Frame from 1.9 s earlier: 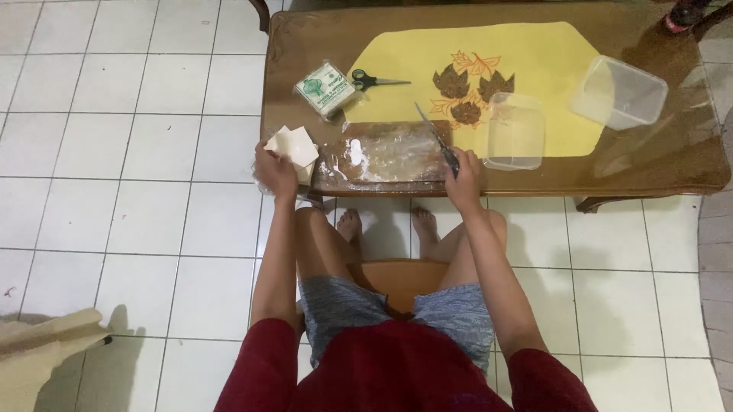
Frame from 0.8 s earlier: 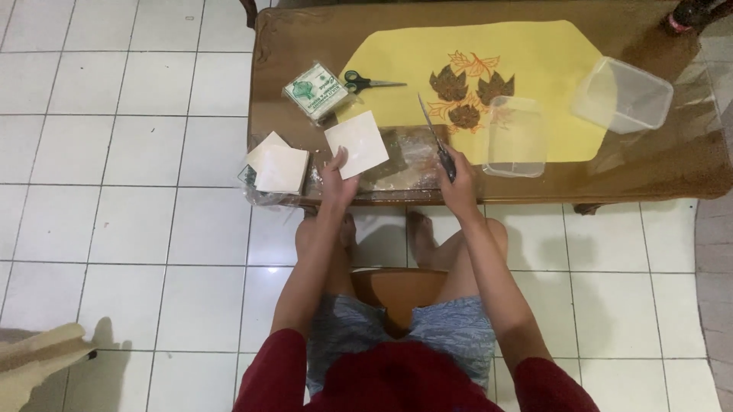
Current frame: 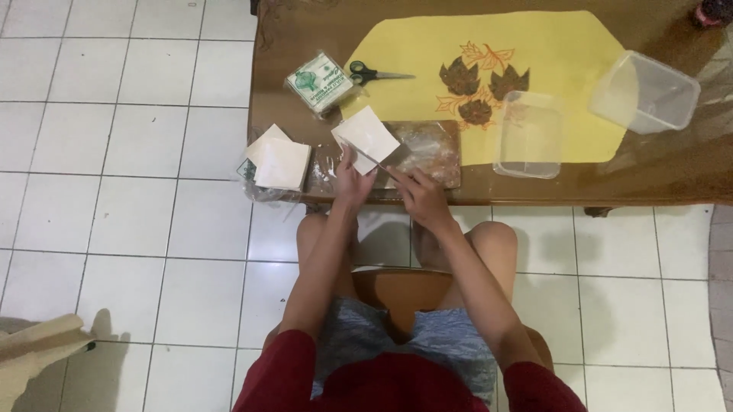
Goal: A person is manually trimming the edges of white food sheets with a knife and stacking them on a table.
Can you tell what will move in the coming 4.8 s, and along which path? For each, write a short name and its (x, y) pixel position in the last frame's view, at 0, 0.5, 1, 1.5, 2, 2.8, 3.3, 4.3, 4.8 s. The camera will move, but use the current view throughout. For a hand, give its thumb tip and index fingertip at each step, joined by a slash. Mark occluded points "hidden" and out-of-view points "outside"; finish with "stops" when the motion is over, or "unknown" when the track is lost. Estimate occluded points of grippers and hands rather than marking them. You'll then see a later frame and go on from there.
black-handled knife: (379, 165) (391, 164) (385, 171) (387, 167) (387, 166) (388, 165) (390, 163) (405, 150) (404, 153)
right hand: (397, 182)/(387, 171) (405, 180)/(394, 171) (403, 187)/(391, 177) (402, 186)/(393, 174) (403, 184)/(395, 174) (408, 186)/(397, 175) (408, 185)/(398, 175) (415, 171)/(409, 158) (411, 174)/(405, 160)

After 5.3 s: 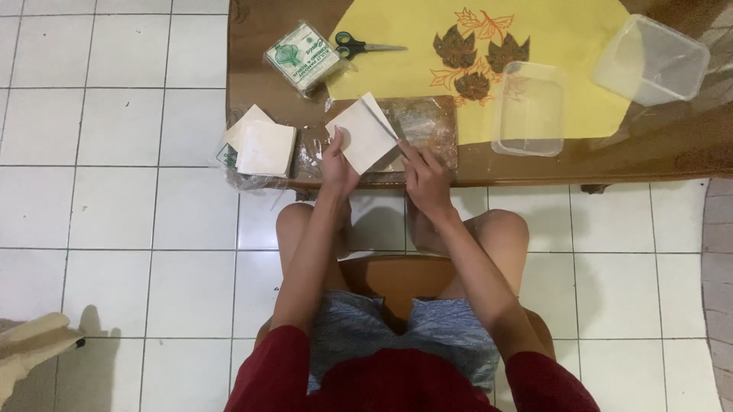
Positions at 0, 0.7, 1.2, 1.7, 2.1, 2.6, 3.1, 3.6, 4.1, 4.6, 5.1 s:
black-handled knife: (393, 134) (389, 136) (398, 134) (389, 155) (380, 164) (370, 166) (387, 144) (396, 139) (373, 134) (402, 116) (447, 75)
thin stack of white square food sheets: (363, 133) (363, 133) (362, 132) (354, 131) (349, 129) (347, 128) (348, 129) (352, 131) (363, 129) (369, 116) (385, 131)
left hand: (340, 123)/(357, 115) (335, 114)/(354, 103) (330, 112)/(353, 102) (317, 110)/(344, 99) (305, 114)/(326, 94) (302, 112)/(333, 97) (313, 125)/(315, 97) (322, 125)/(322, 98) (334, 110)/(353, 91) (334, 120)/(340, 92) (337, 121)/(363, 117)
right hand: (407, 157)/(396, 142) (401, 157)/(394, 143) (407, 154)/(400, 139) (398, 170)/(390, 159) (390, 180)/(380, 170) (385, 186)/(377, 173) (402, 168)/(393, 156) (403, 156)/(402, 140) (355, 172)/(369, 132) (391, 129)/(392, 133) (415, 120)/(419, 115)

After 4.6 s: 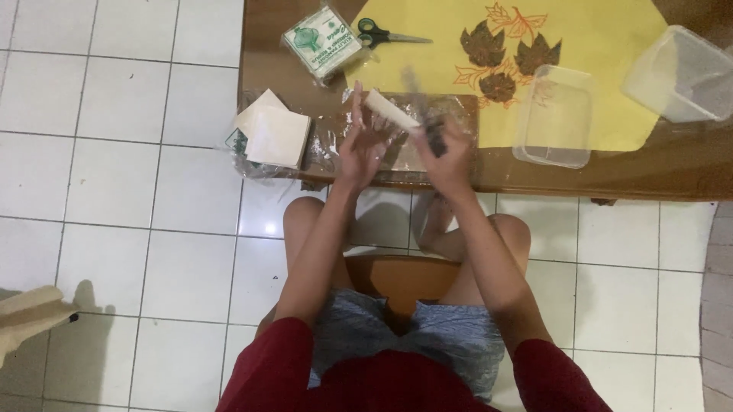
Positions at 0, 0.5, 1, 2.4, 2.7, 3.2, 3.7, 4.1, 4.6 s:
black-handled knife: (426, 114) (477, 75) (465, 76) (398, 140) (385, 142) (396, 136) (406, 131) (409, 130) (377, 150)
thin stack of white square food sheets: (391, 112) (406, 129) (397, 135) (372, 115) (376, 113) (373, 116) (375, 119) (375, 118) (384, 123)
left hand: (355, 114)/(360, 84) (355, 114)/(382, 112) (378, 121)/(398, 121) (335, 116)/(364, 109) (336, 113)/(367, 104) (334, 114)/(366, 108) (334, 104)/(366, 99) (333, 103)/(365, 94) (338, 111)/(375, 103)
right hand: (413, 127)/(413, 132) (438, 120)/(442, 114) (441, 113)/(443, 112) (407, 165)/(408, 173) (398, 162)/(401, 171) (405, 156)/(404, 168) (413, 154)/(414, 161) (412, 148)/(413, 159) (389, 171)/(398, 178)

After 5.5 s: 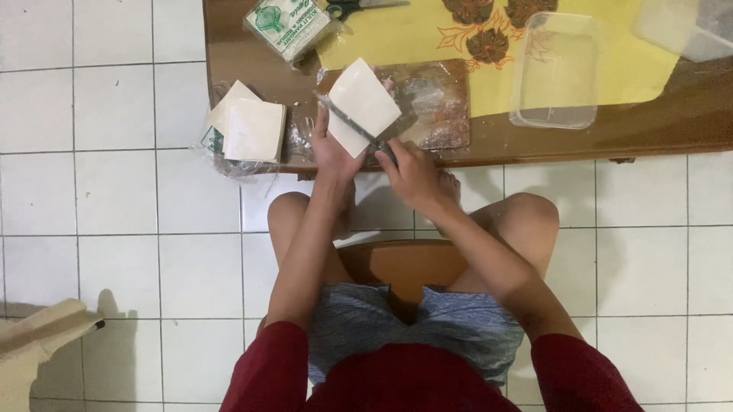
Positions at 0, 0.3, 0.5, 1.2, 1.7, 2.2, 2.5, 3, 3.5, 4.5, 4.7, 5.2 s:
black-handled knife: (362, 132) (385, 118) (368, 127) (389, 113) (379, 121) (385, 126) (386, 122) (381, 131) (383, 130) (389, 123) (383, 125) (397, 115)
thin stack of white square food sheets: (361, 106) (351, 104) (350, 103) (348, 104) (344, 103) (328, 97) stops
left hand: (323, 92)/(355, 77) (310, 80)/(343, 66) (308, 80)/(340, 67) (306, 87)/(337, 73) (304, 94)/(332, 82) (286, 98)/(300, 58) (273, 82)/(304, 58) (274, 83)/(302, 57) (286, 102)/(301, 59) (275, 79)/(305, 59) (284, 100)/(301, 60) (274, 80)/(306, 58)
right hand: (377, 150)/(389, 157) (391, 136)/(398, 145) (382, 148)/(389, 154) (394, 137)/(401, 140) (390, 144)/(400, 147) (407, 143)/(415, 144) (406, 141)/(415, 146) (400, 151)/(410, 152) (405, 150)/(413, 149) (410, 142)/(417, 144) (407, 147)/(413, 144) (414, 138)/(424, 135)

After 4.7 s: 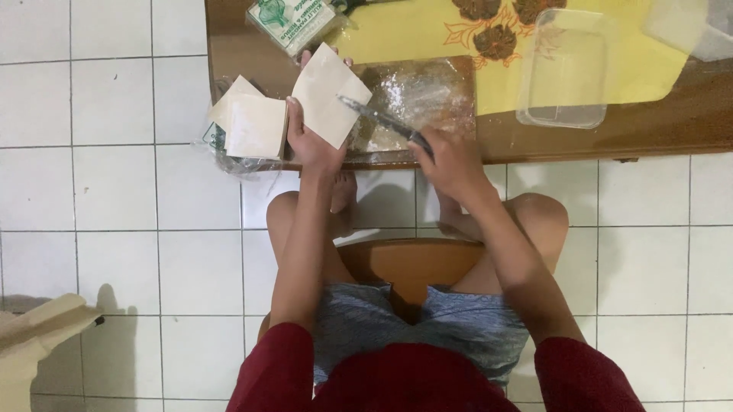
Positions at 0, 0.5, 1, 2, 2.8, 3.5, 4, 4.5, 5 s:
black-handled knife: (388, 121) (402, 111) (401, 113) (388, 124) (379, 138) (382, 135) (383, 132) (400, 114) (393, 125)
left hand: (289, 95)/(306, 54) (278, 74)/(312, 52) (281, 72)/(315, 54) (284, 87)/(306, 52) (281, 77)/(310, 51) (291, 98)/(307, 55) stops
right hand: (412, 144)/(418, 141) (420, 135)/(430, 132) (419, 136)/(428, 135) (410, 145)/(421, 148) (401, 154)/(409, 155) (404, 153)/(408, 147) (407, 148)/(411, 148) (420, 133)/(427, 130) (415, 142)/(420, 136)

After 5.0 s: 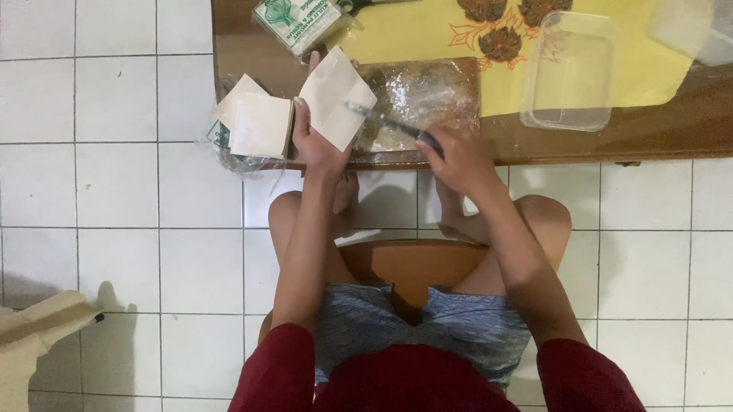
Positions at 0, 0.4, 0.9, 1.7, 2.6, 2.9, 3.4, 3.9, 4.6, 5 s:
black-handled knife: (397, 126) (384, 125) (402, 110) (393, 116) (386, 120) (385, 118) (397, 115) (407, 107) (395, 115) (375, 129)
thin stack of white square food sheets: (337, 97) (358, 102) (357, 102) (349, 102) (362, 100) (360, 100) (363, 103) (365, 102) (355, 97) (366, 98)
left hand: (298, 95)/(313, 55) (320, 77)/(347, 61) (321, 74)/(349, 62) (310, 77)/(341, 63) (318, 71)/(356, 59) (319, 82)/(355, 73) (328, 94)/(357, 85) (322, 78)/(360, 68) (307, 67)/(344, 51) (319, 65)/(361, 52)
right hand: (420, 143)/(425, 137) (406, 146)/(411, 148) (416, 132)/(419, 141) (403, 139)/(411, 153) (398, 141)/(406, 156) (396, 141)/(402, 152) (405, 133)/(410, 143) (414, 128)/(417, 144) (404, 133)/(409, 142) (395, 151)/(402, 145)

